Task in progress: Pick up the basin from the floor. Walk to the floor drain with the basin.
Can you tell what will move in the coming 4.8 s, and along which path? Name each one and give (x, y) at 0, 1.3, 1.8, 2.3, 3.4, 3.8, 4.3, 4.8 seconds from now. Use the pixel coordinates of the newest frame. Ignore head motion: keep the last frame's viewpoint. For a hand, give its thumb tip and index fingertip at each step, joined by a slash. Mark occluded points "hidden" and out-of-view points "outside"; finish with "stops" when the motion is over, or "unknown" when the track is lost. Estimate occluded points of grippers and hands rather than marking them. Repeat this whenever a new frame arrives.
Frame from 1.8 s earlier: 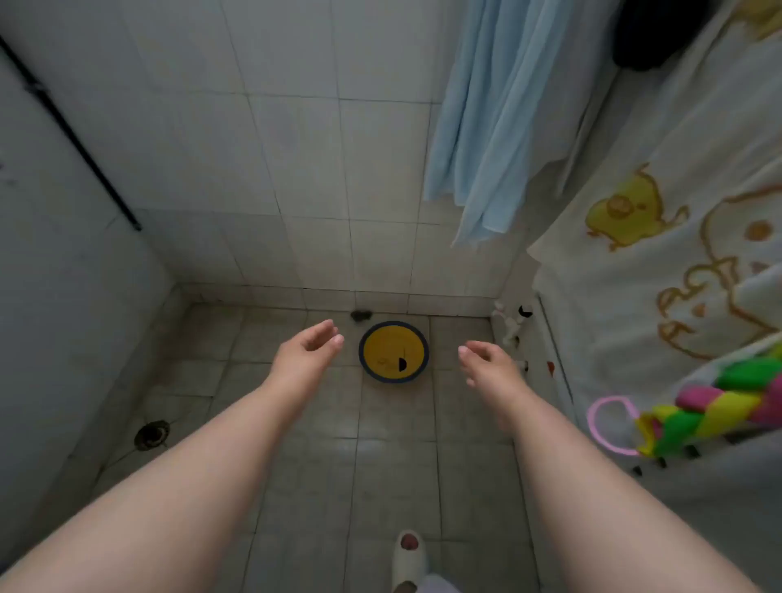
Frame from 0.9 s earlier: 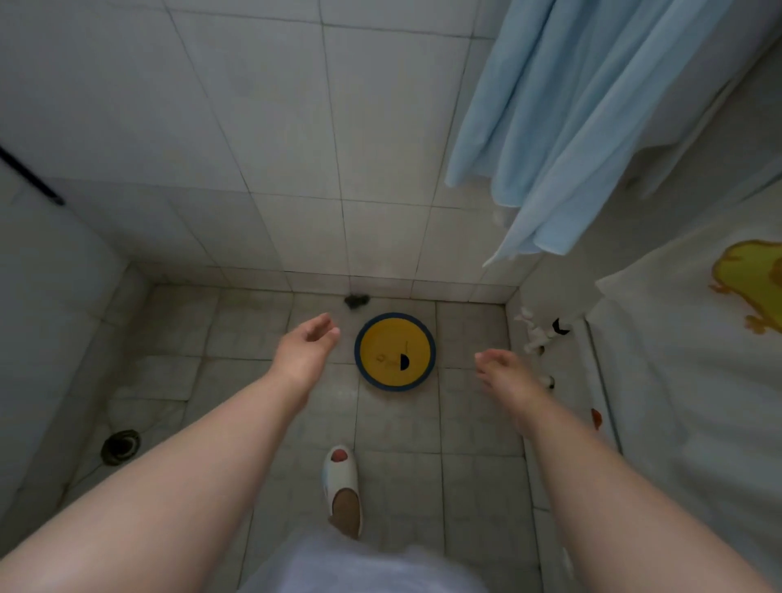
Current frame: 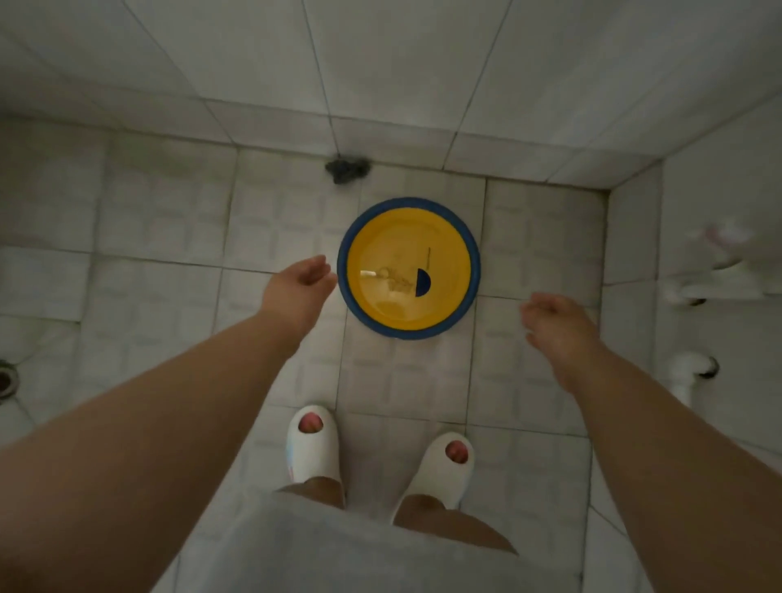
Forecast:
yellow basin with blue rim: (408, 268) (409, 270) (407, 257) (372, 99) hidden hidden hidden hidden
left hand: (335, 272)/(322, 256) (348, 253)/(338, 259) (327, 232)/(316, 241) outside/(51, 82) unknown
right hand: (518, 298)/(526, 292) (472, 264)/(474, 263) (492, 242)/(491, 244) (714, 17)/(651, 90) unknown

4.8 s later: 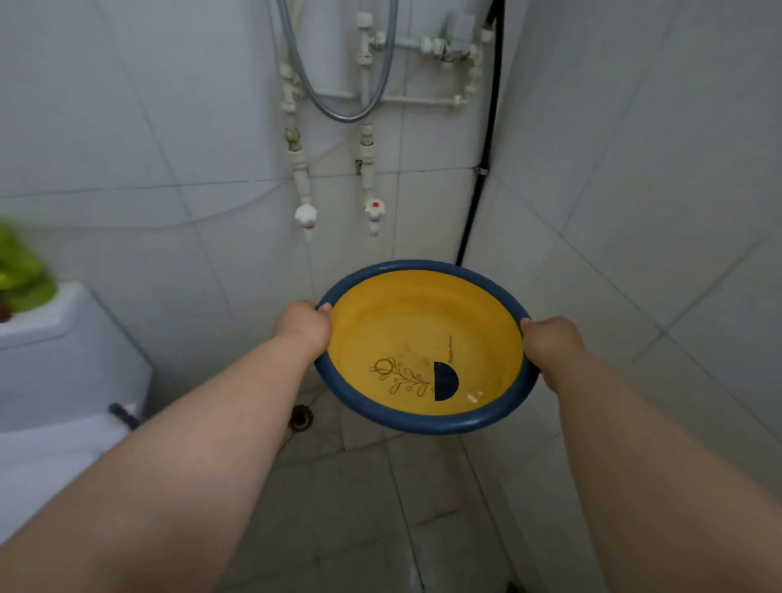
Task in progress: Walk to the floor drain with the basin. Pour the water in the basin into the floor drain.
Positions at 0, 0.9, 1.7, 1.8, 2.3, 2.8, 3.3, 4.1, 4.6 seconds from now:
yellow basin with blue rim: (426, 346) (284, 334) (300, 353) (307, 361) (312, 407) (310, 421) (321, 422) (325, 426) (326, 428)
left hand: (322, 301)/(321, 316) (186, 311)/(192, 327) (229, 355)/(222, 362) (242, 366)/(240, 372) (262, 406)/(260, 409) (267, 421)/(270, 425) (278, 418)/(279, 420) (283, 425)/(283, 428) (285, 430)/(285, 434)
right hand: (522, 317)/(528, 335) (361, 296)/(363, 312) (352, 322)/(352, 332) (356, 331)/(356, 341) (353, 380)/(354, 388) (345, 396)/(342, 401) (354, 400)/(354, 403) stops

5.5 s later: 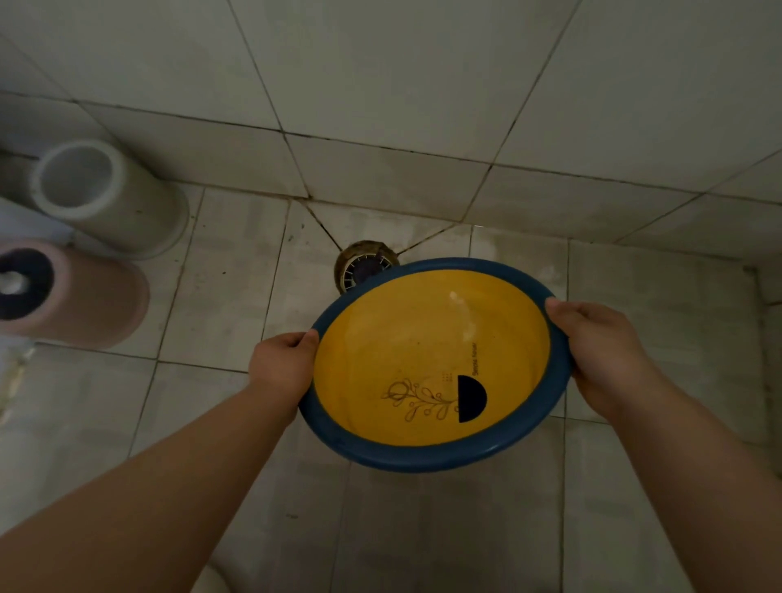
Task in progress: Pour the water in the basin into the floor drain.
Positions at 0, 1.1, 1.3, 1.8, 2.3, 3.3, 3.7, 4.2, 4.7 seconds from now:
left hand: (313, 328)/(317, 334) (319, 331)/(322, 337) (318, 330)/(322, 336) (322, 332)/(327, 339) (323, 334)/(326, 340) (325, 334)/(328, 341) stops
right hand: (545, 295)/(531, 313) (546, 293)/(533, 307) (548, 294)/(534, 310) (554, 293)/(540, 306) (555, 294)/(541, 309) (554, 292)/(538, 307) (555, 290)/(541, 305) stops

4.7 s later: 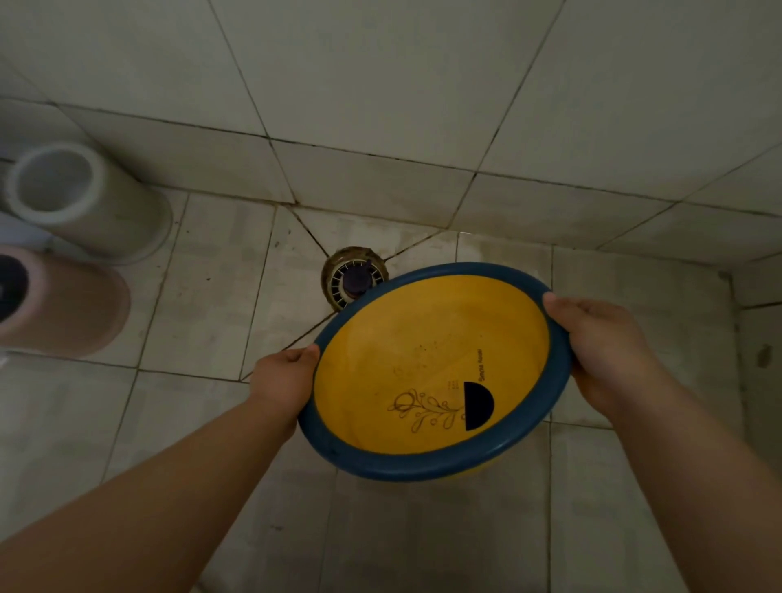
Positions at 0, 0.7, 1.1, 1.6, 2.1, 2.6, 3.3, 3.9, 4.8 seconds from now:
yellow basin with blue rim: (435, 372) (436, 372) (437, 371) (438, 370) (439, 368) (442, 367) (446, 360) (444, 359) (442, 352)
left hand: (315, 343)/(319, 351) (316, 346)/(321, 354) (317, 345)/(321, 354) (318, 348)/(323, 355) (320, 347)/(327, 357) (323, 348)/(328, 356) (325, 347)/(336, 363) (325, 346)/(335, 361) (327, 345)/(341, 365)
right hand: (542, 293)/(526, 307) (544, 289)/(530, 305) (540, 287)/(528, 303) (540, 283)/(529, 299) (539, 280)/(526, 296) (541, 277)/(529, 293) (545, 266)/(536, 282) (543, 258)/(534, 276) (536, 245)/(533, 259)

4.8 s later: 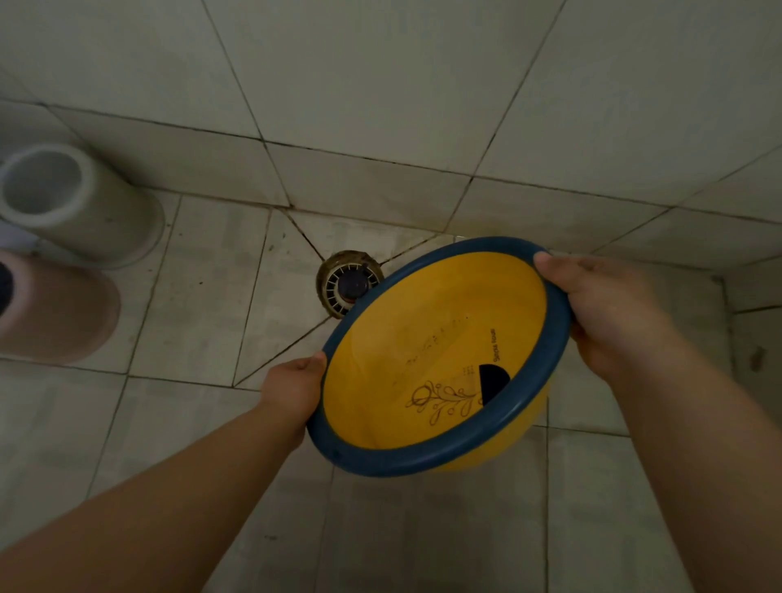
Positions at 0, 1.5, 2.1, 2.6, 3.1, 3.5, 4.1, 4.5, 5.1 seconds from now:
yellow basin with blue rim: (439, 357) (433, 348) (429, 347) (429, 343) (429, 340) (430, 339) (437, 342) (442, 339) (439, 330)
left hand: (322, 350)/(336, 371) (324, 353)/(337, 377) (320, 352)/(330, 381) (319, 353)/(324, 383) (324, 353)/(339, 377) (327, 355)/(339, 382) (334, 355)/(349, 381) (339, 355)/(352, 379) (338, 348)/(348, 375)
right hand: (533, 249)/(530, 264) (515, 233)/(515, 250) (510, 231)/(511, 246) (507, 225)/(506, 237) (505, 220)/(502, 235) (502, 219)/(500, 236) (514, 217)/(512, 236) (518, 210)/(521, 230) (512, 200)/(516, 222)

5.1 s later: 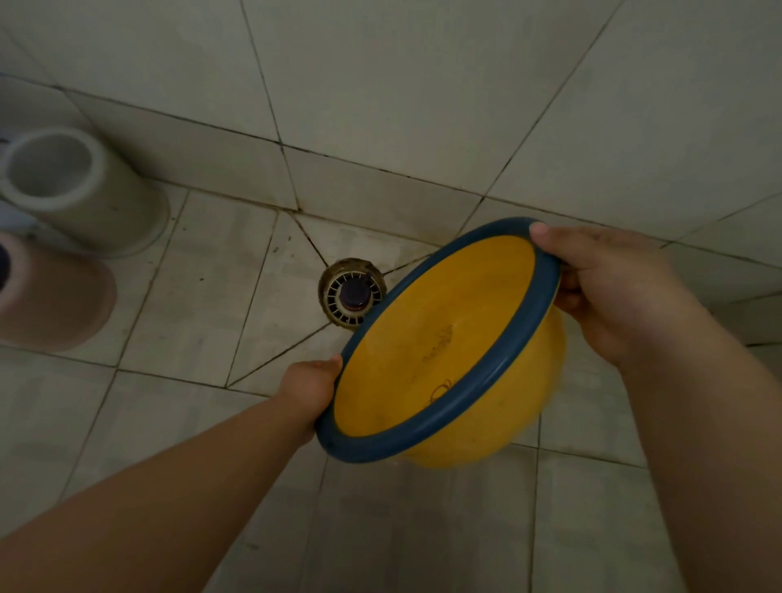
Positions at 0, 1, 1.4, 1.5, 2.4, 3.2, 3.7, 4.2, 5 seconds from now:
yellow basin with blue rim: (444, 345) (437, 336) (439, 337) (439, 337) (427, 330) (420, 319) (423, 315) (426, 325) (453, 333)
left hand: (338, 355)/(346, 383) (338, 354)/(345, 381) (342, 360)/(345, 389) (341, 359)/(344, 389) (337, 353)/(340, 382) (337, 351)/(341, 379) (337, 346)/(341, 375) (338, 353)/(342, 380) (315, 293)/(323, 293)
right hand: (528, 224)/(531, 246) (511, 208)/(512, 229) (504, 205)/(498, 221) (506, 206)/(499, 222) (489, 191)/(485, 208) (460, 169)/(453, 186) (463, 174)/(455, 177) (477, 178)/(467, 194) (593, 293)/(572, 278)

